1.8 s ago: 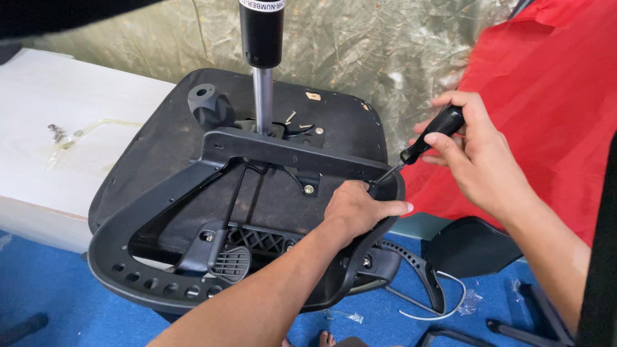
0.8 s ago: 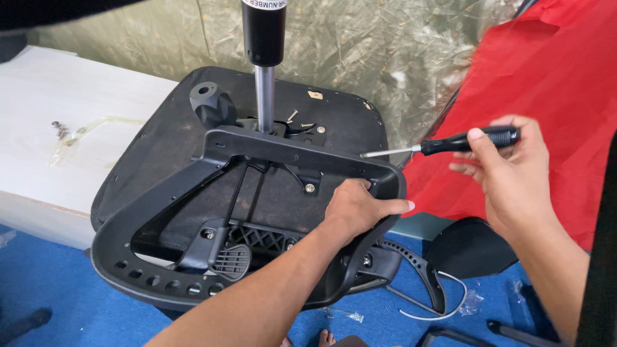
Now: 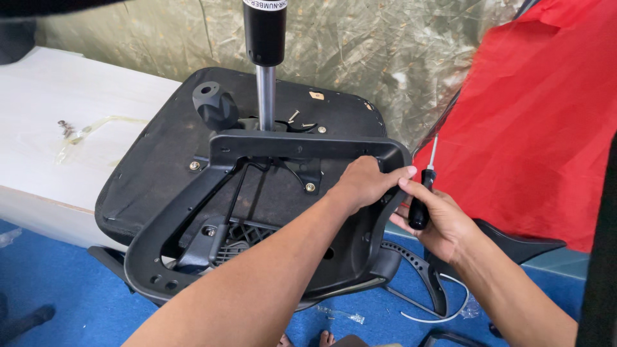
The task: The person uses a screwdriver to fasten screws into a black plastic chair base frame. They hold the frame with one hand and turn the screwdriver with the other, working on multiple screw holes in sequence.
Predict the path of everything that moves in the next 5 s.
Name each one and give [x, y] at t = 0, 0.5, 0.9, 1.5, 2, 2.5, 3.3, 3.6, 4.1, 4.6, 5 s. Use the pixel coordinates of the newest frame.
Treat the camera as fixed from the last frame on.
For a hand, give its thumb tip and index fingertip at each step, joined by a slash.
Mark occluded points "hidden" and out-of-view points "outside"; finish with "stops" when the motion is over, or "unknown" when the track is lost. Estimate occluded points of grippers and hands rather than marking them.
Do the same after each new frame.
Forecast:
black-handled screwdriver: [426, 183] [426, 183] [424, 186] [446, 180] [443, 173] [464, 174] [452, 187] [475, 190] [488, 194] [491, 179] [483, 169]
black plastic chair frame with holes: [301, 146] [302, 147] [305, 146] [332, 143] [329, 130] [356, 125] [350, 125] [376, 122] [391, 130] [384, 135] [377, 138]
left hand: [411, 174]/[379, 187] [320, 177]/[325, 177] [320, 182]/[322, 178] [345, 166]/[339, 167] [340, 156]/[333, 156] [355, 168]/[346, 168] [367, 214]/[364, 199] [389, 217]/[387, 204] [393, 228]/[388, 209] [404, 226]/[398, 212] [328, 163]/[325, 166]
right hand: [404, 181]/[401, 186] [404, 183]/[399, 188] [403, 185]/[399, 188] [429, 182]/[422, 187] [427, 176]/[419, 179] [450, 174]/[442, 180] [438, 180]/[428, 187] [465, 176]/[456, 183] [478, 180]/[471, 184] [465, 170]/[452, 175] [453, 170]/[449, 172]

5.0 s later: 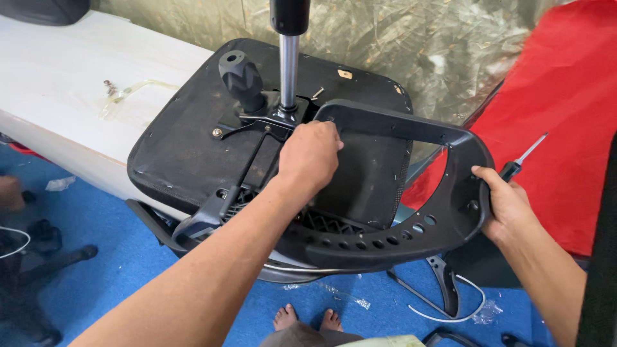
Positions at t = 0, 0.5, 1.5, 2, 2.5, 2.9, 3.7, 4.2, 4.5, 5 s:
black-handled screwdriver: [510, 171] [512, 155] [445, 125] [354, 155] [355, 154] [356, 156] [359, 157] [366, 156] [360, 140] [340, 144]
black plastic chair frame with holes: [395, 123] [386, 124] [373, 118] [375, 118] [378, 121] [383, 122] stops
small metal screw: hidden hidden hidden [323, 162] [327, 165] [328, 165] [326, 162] [329, 174] [332, 156] [327, 156]
left hand: [338, 142]/[335, 144] [312, 148]/[309, 151] [312, 164]/[307, 157] [320, 162]/[312, 158] [301, 153]/[296, 140] [299, 155]/[298, 161] [317, 150]/[318, 165] [315, 151]/[321, 163] [314, 155]/[322, 166] [319, 163]/[324, 167]
right hand: [475, 168]/[472, 170] [476, 155]/[479, 161] [403, 135]/[406, 137] [331, 162]/[329, 164] [333, 169]/[331, 169] [333, 170]/[330, 170] [334, 170]/[332, 168] [338, 170]/[342, 166] [339, 154]/[336, 151] [322, 155]/[320, 158]

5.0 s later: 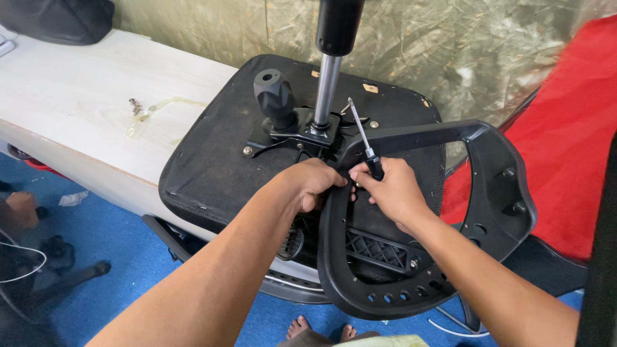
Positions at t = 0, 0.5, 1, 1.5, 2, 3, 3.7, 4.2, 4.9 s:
black-handled screwdriver: [372, 162] [367, 163] [373, 168] [377, 167] [401, 163] [441, 136] [408, 140] [408, 141] [398, 137]
right hand: [355, 174]/[352, 177] [352, 173]/[351, 174] [362, 180]/[354, 170] [362, 183]/[352, 175] [404, 185]/[396, 169] [469, 119]/[501, 90] [420, 127]/[436, 103] [419, 126]/[436, 101] [411, 120]/[405, 80]

